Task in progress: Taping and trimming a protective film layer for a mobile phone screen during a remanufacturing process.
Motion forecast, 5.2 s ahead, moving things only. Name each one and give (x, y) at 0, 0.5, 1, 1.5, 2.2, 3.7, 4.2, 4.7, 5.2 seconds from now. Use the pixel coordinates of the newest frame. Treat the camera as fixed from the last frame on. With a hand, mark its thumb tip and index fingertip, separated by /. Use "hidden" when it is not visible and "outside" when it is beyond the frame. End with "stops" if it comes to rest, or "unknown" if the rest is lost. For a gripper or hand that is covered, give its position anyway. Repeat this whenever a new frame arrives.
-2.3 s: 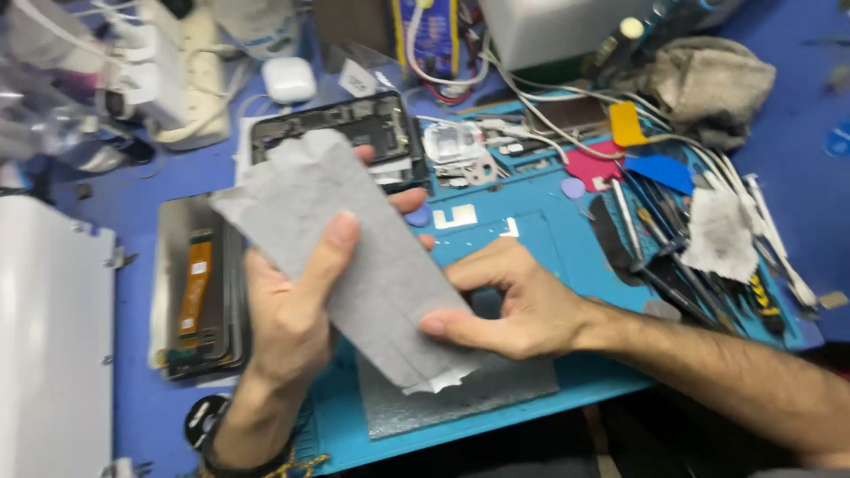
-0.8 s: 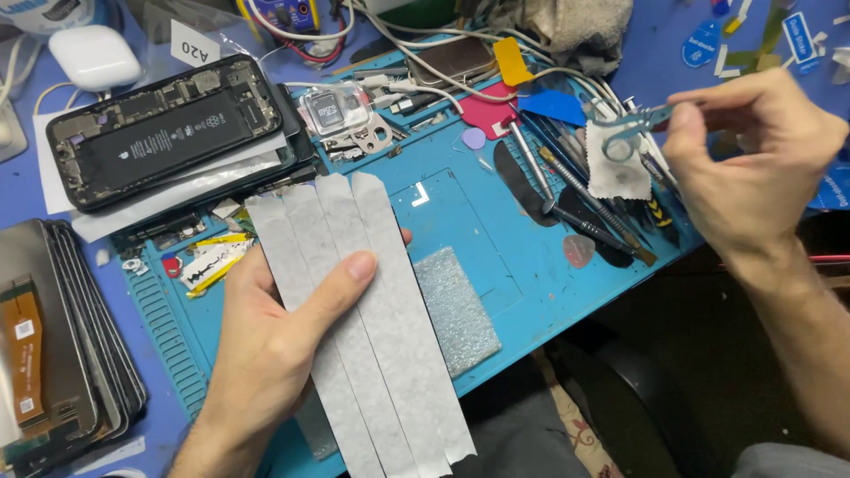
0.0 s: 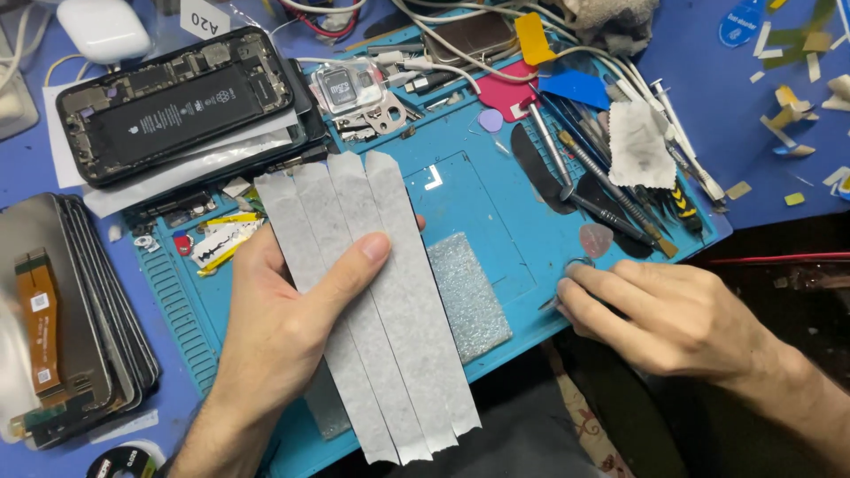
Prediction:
phone screen covered in white tape strips: (365, 308) (379, 325) (410, 357) (433, 355) (430, 362) (431, 365) (433, 365) stops
small metal scissors: (571, 285) (552, 293) (582, 247) (536, 269) (521, 267) (530, 260) (545, 252) (542, 264) (531, 262)
left hand: (380, 248)/(390, 226) (387, 260)/(401, 235) (433, 311)/(449, 259) (455, 312)/(467, 270) (451, 312)/(462, 272) (456, 315)/(466, 280) (462, 317)/(470, 285) (466, 319)/(472, 290) (469, 318)/(472, 291)
right hand: (594, 318)/(573, 290) (608, 317)/(558, 276) (592, 262)/(573, 226) (538, 321)/(532, 250) (523, 315)/(528, 245) (548, 304)/(542, 246) (574, 279)/(542, 238) (557, 301)/(541, 242) (552, 305)/(538, 244)

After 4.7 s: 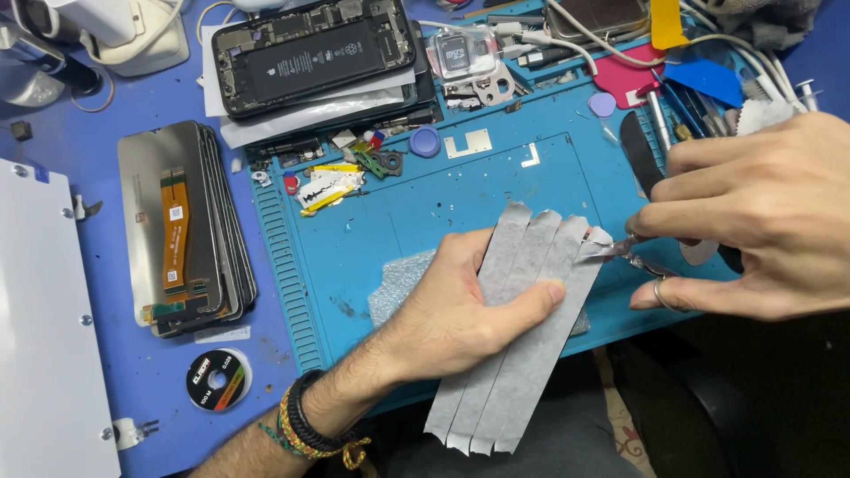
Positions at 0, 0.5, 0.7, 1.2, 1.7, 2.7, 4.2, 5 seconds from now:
small metal scissors: (637, 256) (625, 251) (625, 248) (624, 249) (625, 253) (621, 253) (616, 254) (623, 258)
left hand: (555, 293)/(561, 267) (558, 292)/(561, 268) (557, 292)/(561, 265) (561, 297)/(567, 268) (561, 301)/(572, 271) (564, 302)/(575, 266) (569, 305)/(582, 247) (571, 309)/(586, 260)
right hand: (649, 297)/(640, 233) (642, 300)/(637, 235) (643, 297)/(639, 241) (640, 299)/(635, 231) (638, 307)/(641, 246) (633, 305)/(646, 248) (630, 302)/(633, 240) (637, 307)/(636, 248)

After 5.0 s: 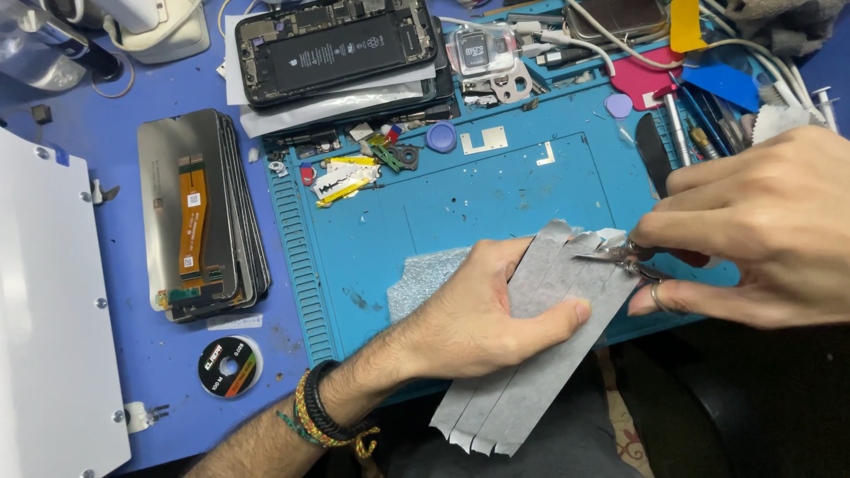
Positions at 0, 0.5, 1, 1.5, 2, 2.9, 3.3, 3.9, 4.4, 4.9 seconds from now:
small metal scissors: (634, 263) (627, 257) (631, 258) (630, 260) (636, 262) (649, 275) (640, 275) (634, 268) (639, 271) (636, 275)
left hand: (582, 312)/(597, 264) (584, 304)/(593, 266) (585, 307)/(594, 271) (584, 312)/(598, 271) (582, 312)/(599, 261) (583, 319)/(605, 266) (583, 323)/(601, 277) (590, 320)/(604, 257) (588, 325)/(605, 264) (584, 330)/(603, 278)
right hand: (647, 313)/(647, 254) (629, 309)/(636, 242) (643, 306)/(655, 257) (646, 310)/(649, 249) (656, 312)/(665, 265) (655, 328)/(659, 261) (648, 329)/(648, 259) (637, 320)/(639, 251) (658, 322)/(655, 274) (650, 327)/(666, 272)

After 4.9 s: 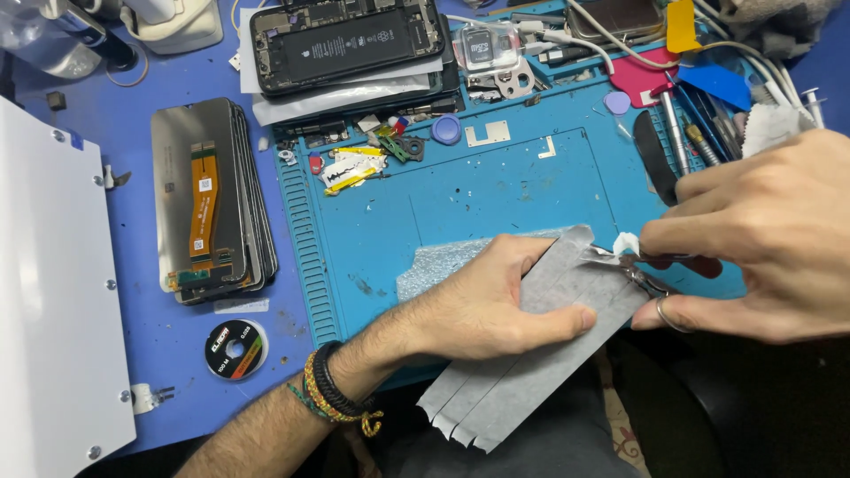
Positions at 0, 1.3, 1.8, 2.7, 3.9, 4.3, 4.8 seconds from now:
small metal scissors: (637, 270) (629, 267) (642, 264) (628, 262) (645, 272) (646, 272) (658, 283)
left hand: (587, 320)/(605, 271) (585, 325)/(607, 284) (587, 322)/(606, 278) (586, 324)/(608, 282) (588, 326)/(612, 282) (587, 329)/(609, 291) (582, 328)/(603, 287)
right hand: (651, 320)/(666, 267) (632, 324)/(641, 257) (651, 314)/(653, 247) (635, 319)/(642, 254) (655, 330)/(662, 271) (662, 327)/(652, 247) (676, 342)/(654, 261)

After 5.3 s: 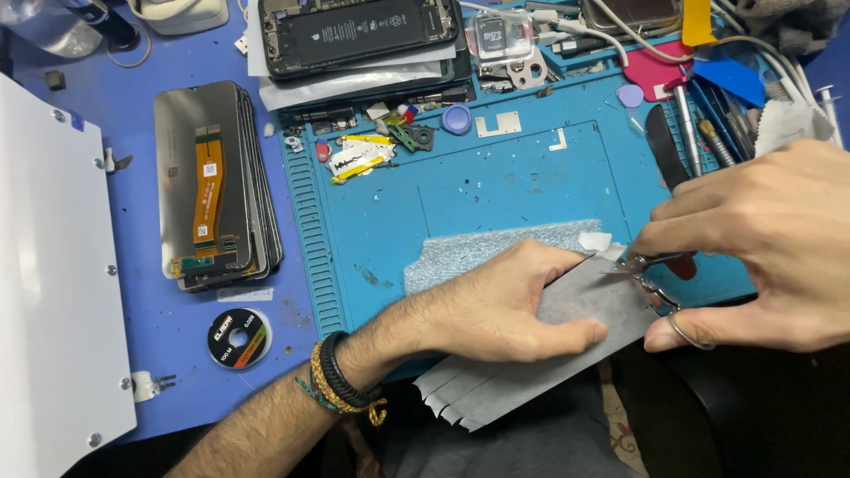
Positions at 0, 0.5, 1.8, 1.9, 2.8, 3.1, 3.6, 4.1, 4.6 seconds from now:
phone screen covered in white tape strips: (541, 340) (538, 343) (535, 343) (537, 344) (532, 345) (534, 344) (535, 346) (533, 342) (561, 331)
small metal scissors: (648, 275) (641, 270) (695, 226) (705, 266) (647, 271) (643, 265) (648, 263) (693, 227) (759, 252)
left hand: (597, 334)/(622, 294) (595, 337)/(620, 296) (595, 335)/(630, 307) (598, 334)/(631, 299) (593, 336)/(623, 290) (594, 333)/(627, 284) (593, 332)/(627, 280) (594, 329)/(633, 302) (606, 255)/(613, 239)
right hand: (657, 344)/(635, 262) (654, 337)/(630, 255) (701, 294)/(694, 223) (698, 322)/(684, 249) (663, 328)/(650, 270) (658, 322)/(648, 262) (663, 315)/(650, 264) (704, 280)/(693, 235) (727, 301)/(721, 250)

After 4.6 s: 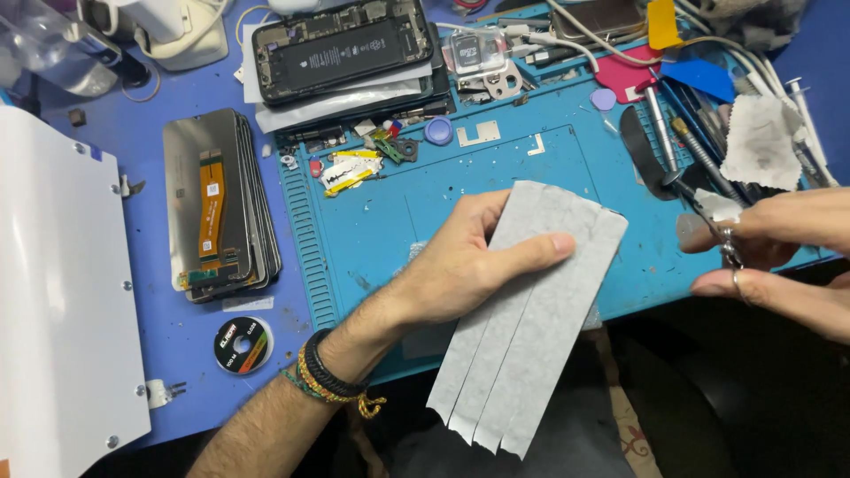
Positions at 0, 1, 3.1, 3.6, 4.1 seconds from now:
phone screen covered in white tape strips: (525, 319) (517, 371) (472, 355) stops
small metal scissors: (724, 239) (665, 330) (685, 272) stops
left hand: (562, 245)/(574, 232) (522, 333)/(505, 261) unknown
right hand: (702, 290)/(692, 241) (666, 360)/(656, 310) (612, 141)/(611, 124) (552, 378)/(540, 355) (567, 359)/(556, 313)

